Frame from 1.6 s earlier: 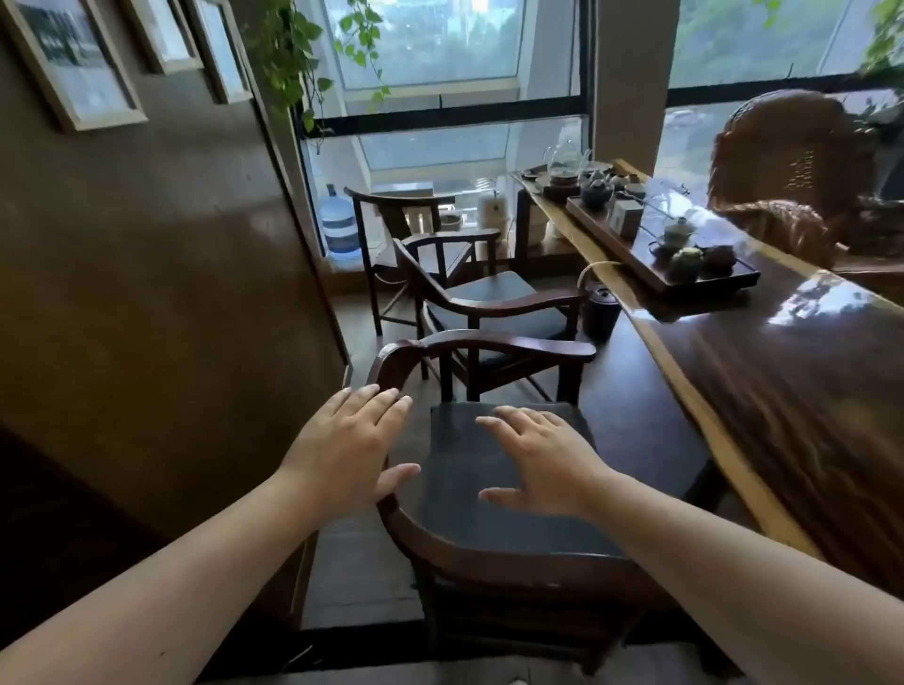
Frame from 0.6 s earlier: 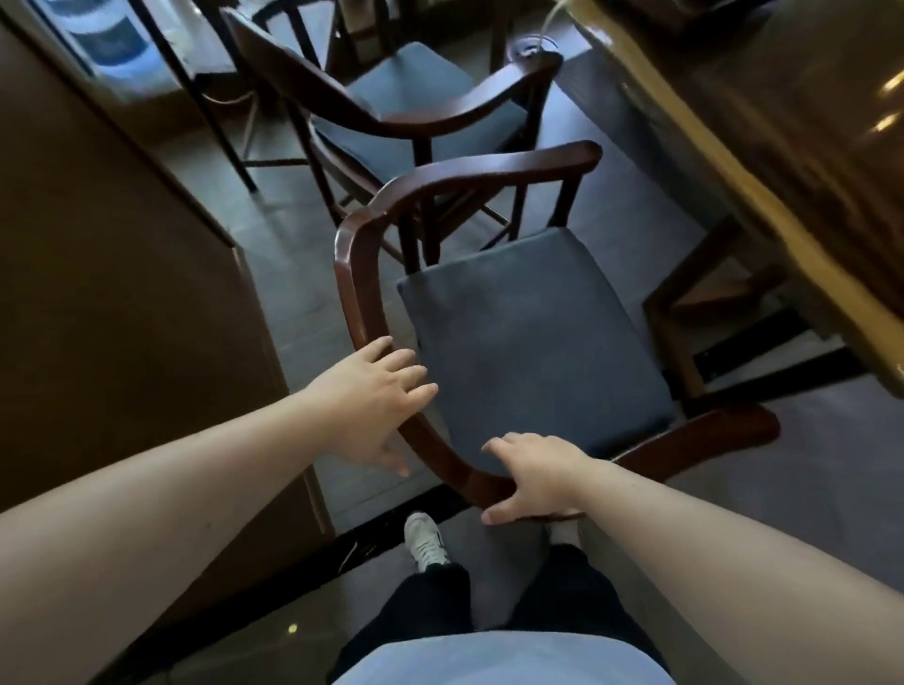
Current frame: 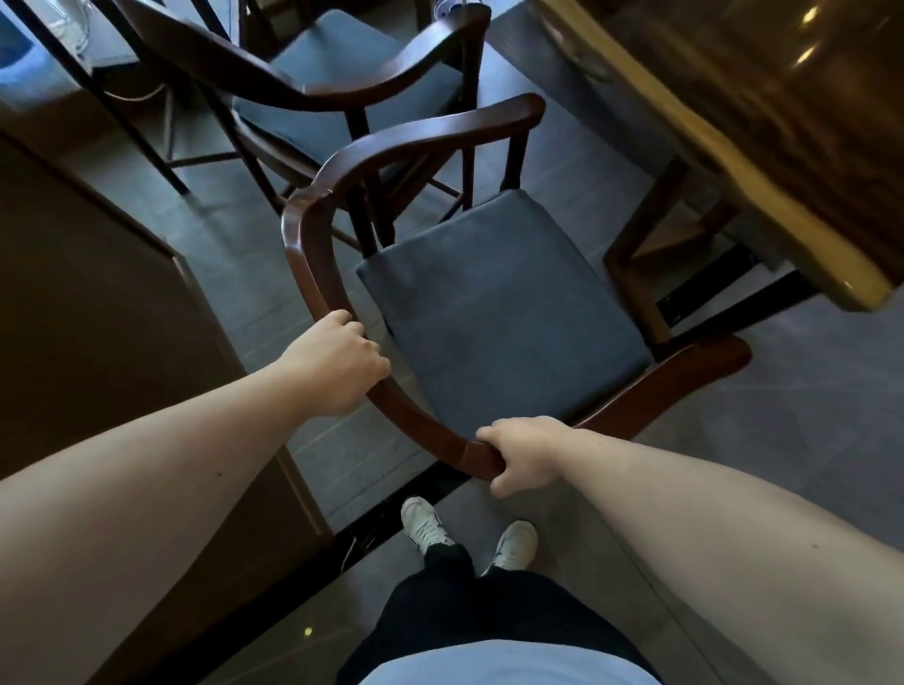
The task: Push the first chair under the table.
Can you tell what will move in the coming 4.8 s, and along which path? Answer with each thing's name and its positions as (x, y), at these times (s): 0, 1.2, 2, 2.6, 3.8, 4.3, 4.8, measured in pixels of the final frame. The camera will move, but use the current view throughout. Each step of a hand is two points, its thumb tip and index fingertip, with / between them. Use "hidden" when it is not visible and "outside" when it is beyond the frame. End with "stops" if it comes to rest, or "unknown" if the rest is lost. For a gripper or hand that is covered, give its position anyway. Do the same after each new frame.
wooden armchair with blue-grey cushion: (501, 311) (533, 311) (540, 290) (557, 277) (560, 279) (562, 278) (570, 281)
left hand: (379, 383)/(380, 378) (401, 331)/(416, 328) (393, 259)/(406, 247) (421, 250)/(428, 220) (432, 261)/(431, 243) (432, 269)/(435, 244) (324, 182)/(340, 120)
right hand: (491, 487)/(489, 455) (476, 426)/(483, 383) (454, 345)/(467, 320) (494, 338)/(517, 335) (521, 371)/(526, 355) (512, 367)/(527, 341) (370, 188)/(396, 126)

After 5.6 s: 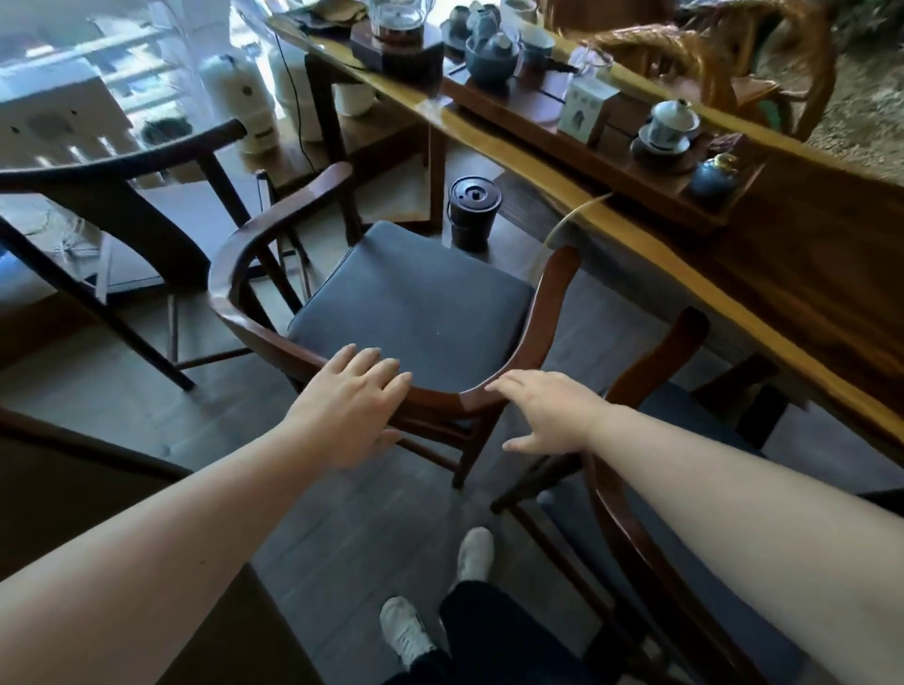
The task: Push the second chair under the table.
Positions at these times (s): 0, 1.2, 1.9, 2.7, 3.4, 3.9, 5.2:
wooden armchair with blue-grey cushion: (412, 311) (414, 320) (430, 337) (443, 338) (447, 342) (451, 329) (488, 322)
left hand: (388, 446)/(399, 382) (299, 374)/(289, 355) (287, 373)/(293, 355) (271, 370)/(318, 327) (254, 343)/(262, 320) (264, 293)/(282, 289) (340, 307)/(349, 289)
right hand: (500, 442)/(485, 379) (452, 419)/(460, 401) (439, 450)/(442, 439) (317, 423)/(357, 375) (305, 389)/(328, 386) (339, 386)/(363, 373) (433, 380)/(438, 365)

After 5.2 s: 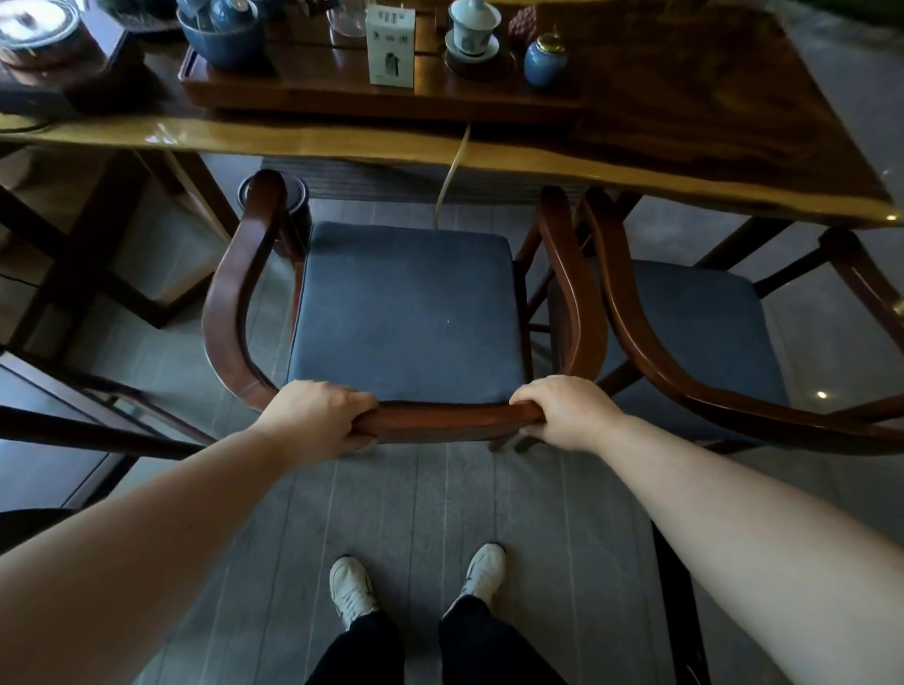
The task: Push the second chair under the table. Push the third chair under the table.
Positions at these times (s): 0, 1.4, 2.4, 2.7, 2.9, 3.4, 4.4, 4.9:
wooden armchair with blue-grey cushion: (410, 314) (398, 285) stops
wooden chair with bare seat and curved top rail: (45, 449) (45, 449) outside outside outside (48, 447) (130, 343) (135, 343)
left hand: (368, 441)/(360, 415) outside outside outside outside outside outside outside
right hand: (521, 427)/(507, 410) (100, 437)/(42, 376) outside outside outside outside outside outside

